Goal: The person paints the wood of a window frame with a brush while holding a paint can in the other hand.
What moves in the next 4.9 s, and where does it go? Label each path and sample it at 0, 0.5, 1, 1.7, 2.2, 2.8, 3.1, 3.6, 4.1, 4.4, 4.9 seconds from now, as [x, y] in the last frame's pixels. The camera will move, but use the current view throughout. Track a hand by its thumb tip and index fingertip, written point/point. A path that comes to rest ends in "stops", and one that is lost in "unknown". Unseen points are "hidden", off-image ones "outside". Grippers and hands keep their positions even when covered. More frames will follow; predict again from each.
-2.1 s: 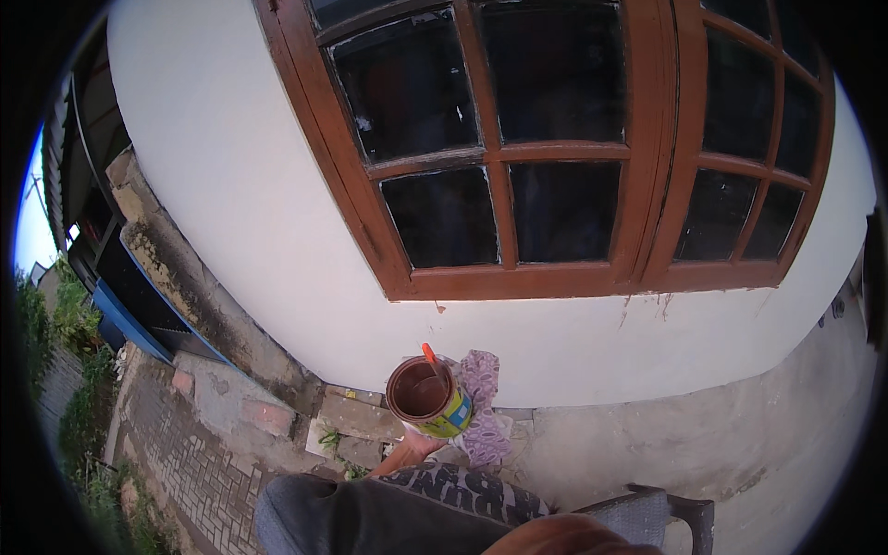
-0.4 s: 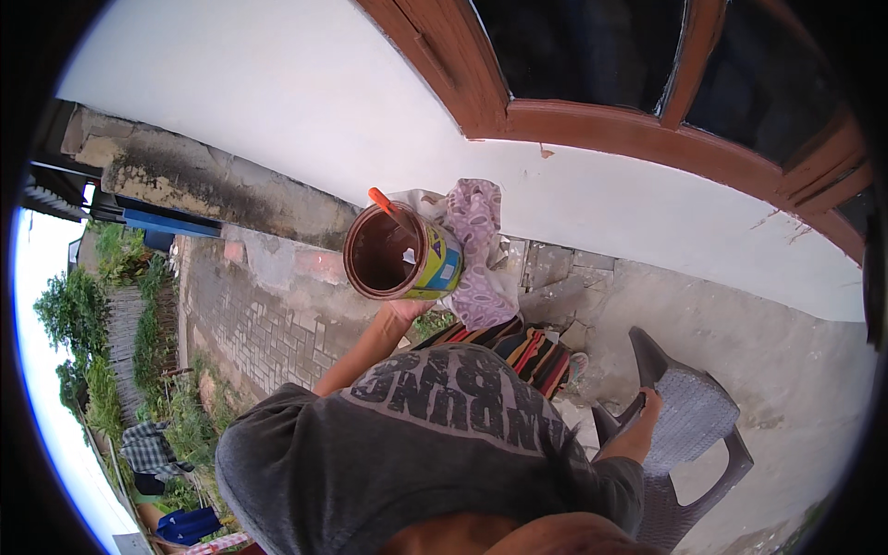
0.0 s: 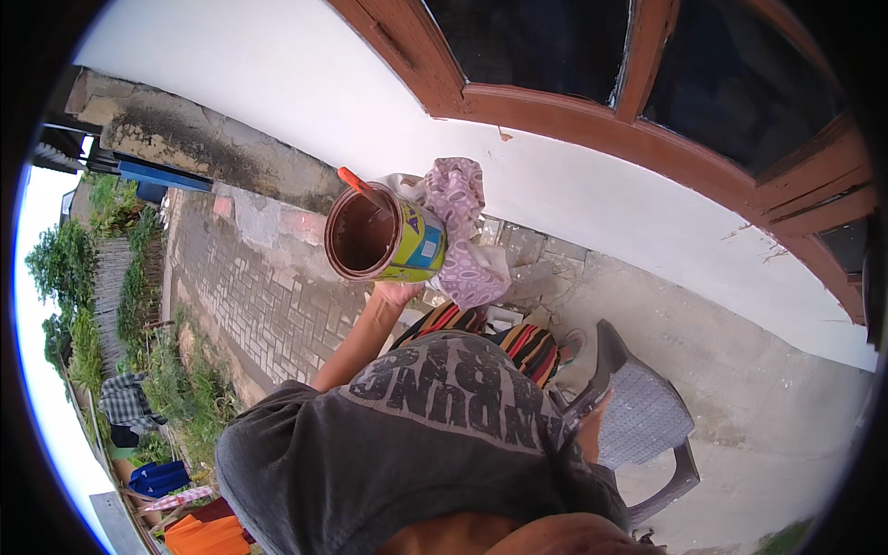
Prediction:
green paint can: [384, 234] [437, 282] [420, 302] [446, 231] [474, 226] [516, 231] [530, 259] [511, 220] [494, 207] [490, 198] [488, 191]
pink and white patterned rag: [459, 229] [520, 268] [483, 264] [502, 232] [439, 187] [471, 196] [490, 223] [466, 191] [451, 171] [443, 166] [446, 156]
paintbrush with orange-tipped handle: [365, 190] [407, 241] [392, 268] [465, 196] [445, 203] [496, 215] [527, 246] [514, 208] [511, 175] [475, 147] [505, 139]
dark plastic armchair: [638, 430] [653, 439] [685, 411] [633, 359] stops
left hand: [385, 233]/[411, 220] [455, 271]/[475, 263] [437, 294]/[457, 285] [423, 225]/[455, 213] [439, 187]/[481, 189] [473, 201]/[512, 194] [516, 239]/[532, 219] [466, 198]/[513, 192] [452, 171]/[492, 168] [446, 172]/[483, 169] [443, 159]/[483, 152]
right hand: [603, 385]/[600, 392] [618, 394]/[602, 407] [657, 366]/[639, 383] [616, 229]/[620, 219] [440, 214]/[441, 189] [491, 219]/[499, 207] [522, 259]/[521, 242] [540, 238]/[527, 217] [551, 201]/[529, 179] [492, 152]/[488, 137] [523, 129]/[527, 118]

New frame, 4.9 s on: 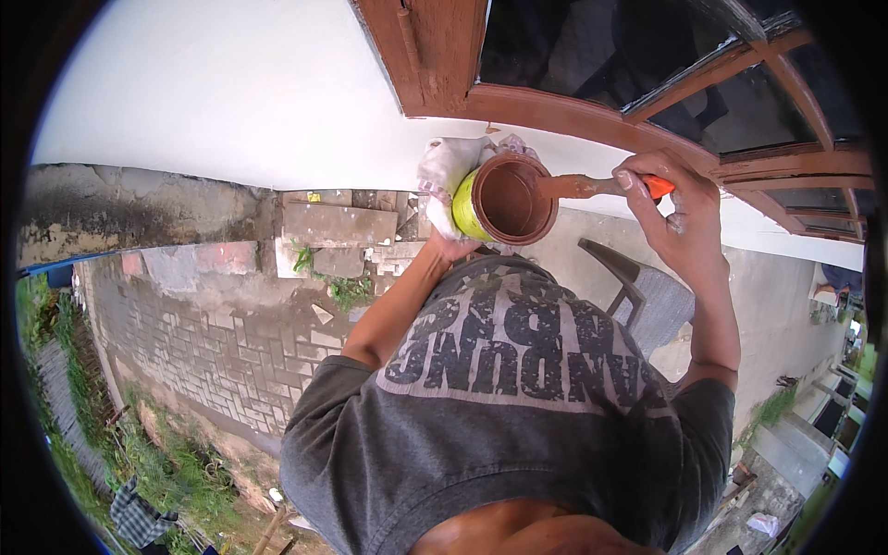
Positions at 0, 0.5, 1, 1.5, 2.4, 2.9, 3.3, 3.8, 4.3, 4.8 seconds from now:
pink and white patterned rag: [451, 166] [464, 165] [475, 164] hidden hidden hidden hidden hidden hidden hidden
paintbrush with orange-tipped handle: [602, 186] [623, 221] [607, 191] [615, 211] [643, 191] [670, 218] [657, 213] [686, 228] [823, 248] [809, 213]
right hand: [623, 180]/[624, 168] [659, 258]/[641, 237] [638, 183]/[631, 179] [647, 240]/[638, 221] [674, 203]/[670, 191] [687, 257]/[690, 238] [692, 207]/[681, 206] [703, 252]/[705, 239] [811, 299]/[813, 275] [827, 290]/[815, 258]

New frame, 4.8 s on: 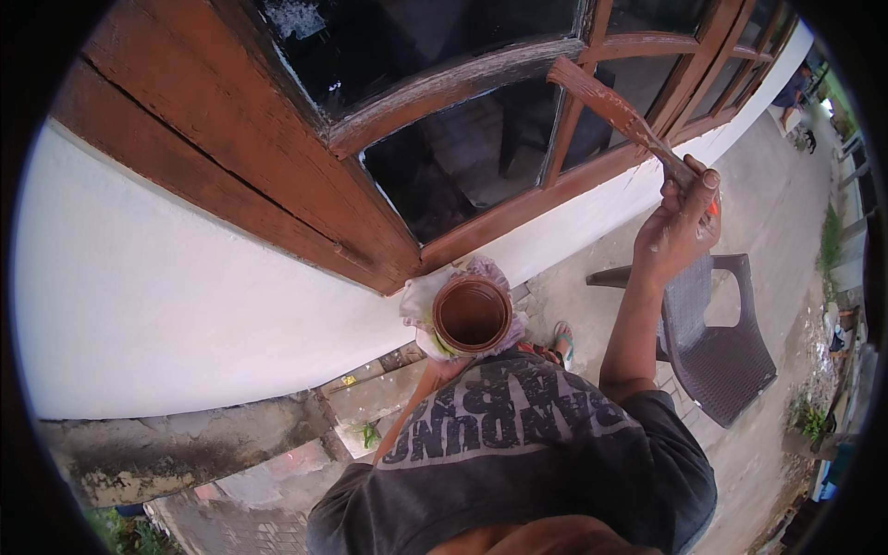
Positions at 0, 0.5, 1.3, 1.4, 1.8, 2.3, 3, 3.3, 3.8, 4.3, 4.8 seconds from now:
paintbrush with orange-tipped handle: [642, 135] [600, 116] [657, 123] [674, 127] [563, 165] [673, 127] [654, 127] [644, 123] [635, 119] [660, 110] [671, 96]
right hand: [712, 174]/[687, 157] [666, 132]/[655, 119] [701, 153]/[697, 138] [713, 158]/[711, 145] [564, 198]/[592, 183] [703, 153]/[705, 145] [666, 164]/[671, 152] [644, 160]/[651, 148] [650, 145]/[651, 137] [692, 131]/[689, 118] [713, 122]/[709, 106]

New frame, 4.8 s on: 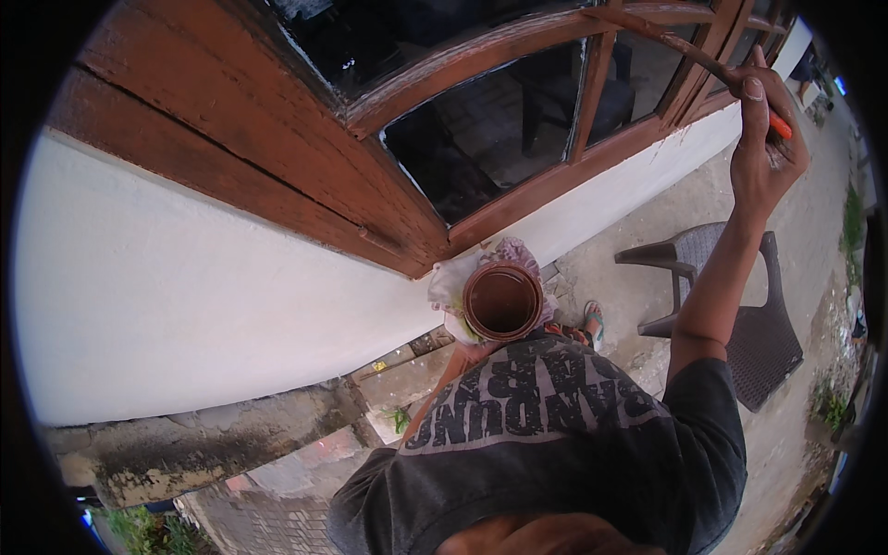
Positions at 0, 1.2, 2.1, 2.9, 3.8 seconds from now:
paintbrush with orange-tipped handle: [694, 54] [638, 84] [624, 85] [652, 73] [563, 91]
right hand: [740, 81]/[733, 65] [678, 112]/[675, 104] [668, 116]/[661, 101] [695, 89]/[694, 80] [646, 114]/[622, 95]

